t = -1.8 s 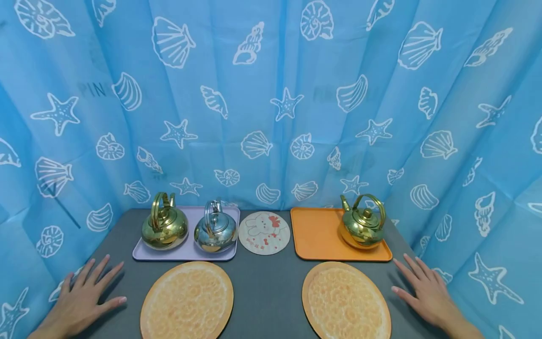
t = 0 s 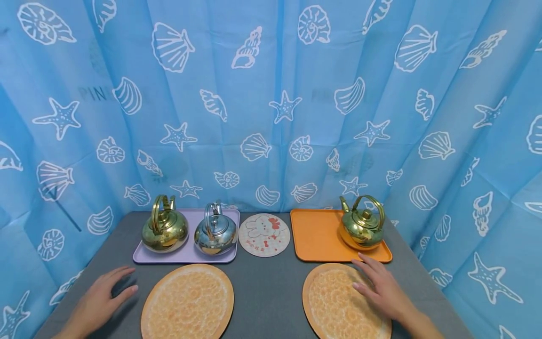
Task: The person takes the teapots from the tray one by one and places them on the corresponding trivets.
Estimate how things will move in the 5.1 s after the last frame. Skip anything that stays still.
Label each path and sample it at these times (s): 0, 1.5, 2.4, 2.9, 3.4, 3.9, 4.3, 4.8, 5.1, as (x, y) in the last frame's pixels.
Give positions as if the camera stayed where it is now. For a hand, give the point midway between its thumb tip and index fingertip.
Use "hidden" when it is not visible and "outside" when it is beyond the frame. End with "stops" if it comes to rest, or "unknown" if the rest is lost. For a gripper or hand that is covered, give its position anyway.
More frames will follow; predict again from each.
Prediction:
left hand: (142, 278) (149, 266) (155, 250) (156, 241) (158, 234) (158, 222) (158, 218) (161, 212) (161, 209)
right hand: (357, 272) (316, 267) (294, 264) (284, 263) (274, 263) (264, 259) (257, 255) (248, 253) (245, 253)

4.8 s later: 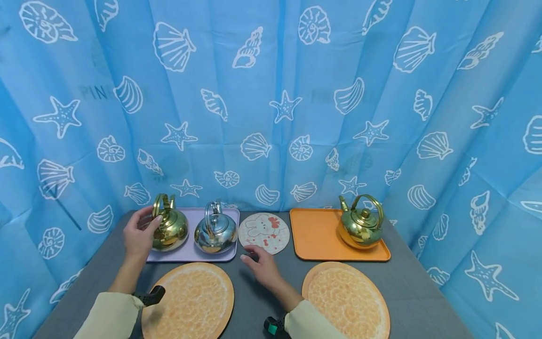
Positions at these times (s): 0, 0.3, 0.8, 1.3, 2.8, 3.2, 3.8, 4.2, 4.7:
right hand: (248, 251) (245, 251) (240, 253) stops

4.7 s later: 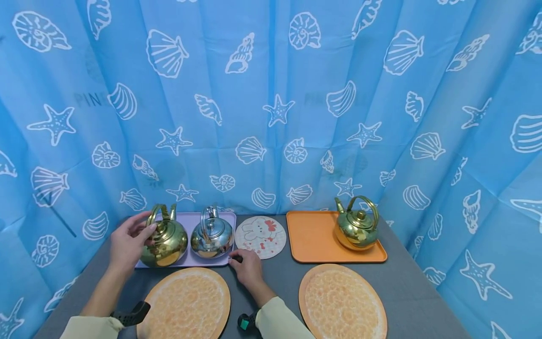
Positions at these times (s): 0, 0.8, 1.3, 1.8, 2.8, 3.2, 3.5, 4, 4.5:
gold teapot: (165, 243) (169, 259) (171, 269) (174, 279) (174, 296) stops
left hand: (158, 218) (160, 235) (161, 248) (164, 258) (165, 277) (166, 280) (166, 278) stops

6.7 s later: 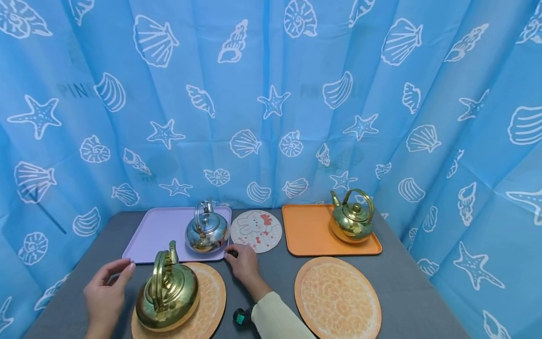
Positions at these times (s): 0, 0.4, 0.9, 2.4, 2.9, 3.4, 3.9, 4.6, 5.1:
right hand: (230, 252) (230, 252) (230, 252) (229, 253) (231, 250) (225, 233) (216, 222) (208, 217) (210, 218)

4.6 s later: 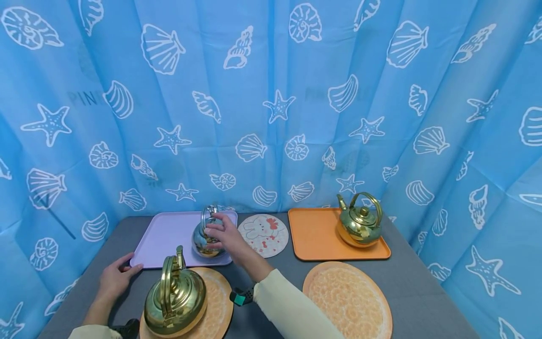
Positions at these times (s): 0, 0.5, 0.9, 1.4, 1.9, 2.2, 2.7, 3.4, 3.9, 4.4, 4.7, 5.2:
silver teapot: (213, 236) (212, 241) (212, 241) (212, 242) (213, 243) (216, 243) (225, 240) (241, 233) (252, 231) (257, 229) stops
right hand: (214, 222) (216, 222) (218, 222) (220, 221) (219, 223) (221, 222) (231, 219) (247, 213) (258, 211) (264, 211) (267, 210) (269, 210)

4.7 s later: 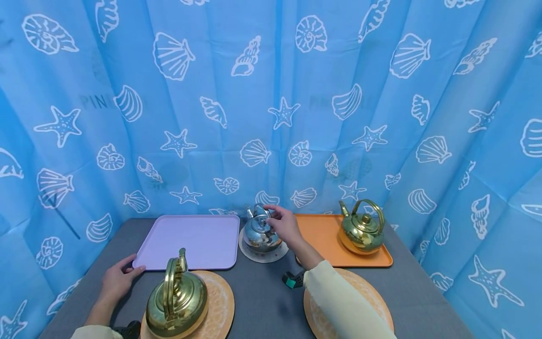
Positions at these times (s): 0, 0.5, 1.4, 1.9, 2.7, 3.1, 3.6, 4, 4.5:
right hand: (270, 214) (272, 214) (273, 214) (274, 214) (280, 215) (287, 221) (297, 231) (306, 239) (319, 246)

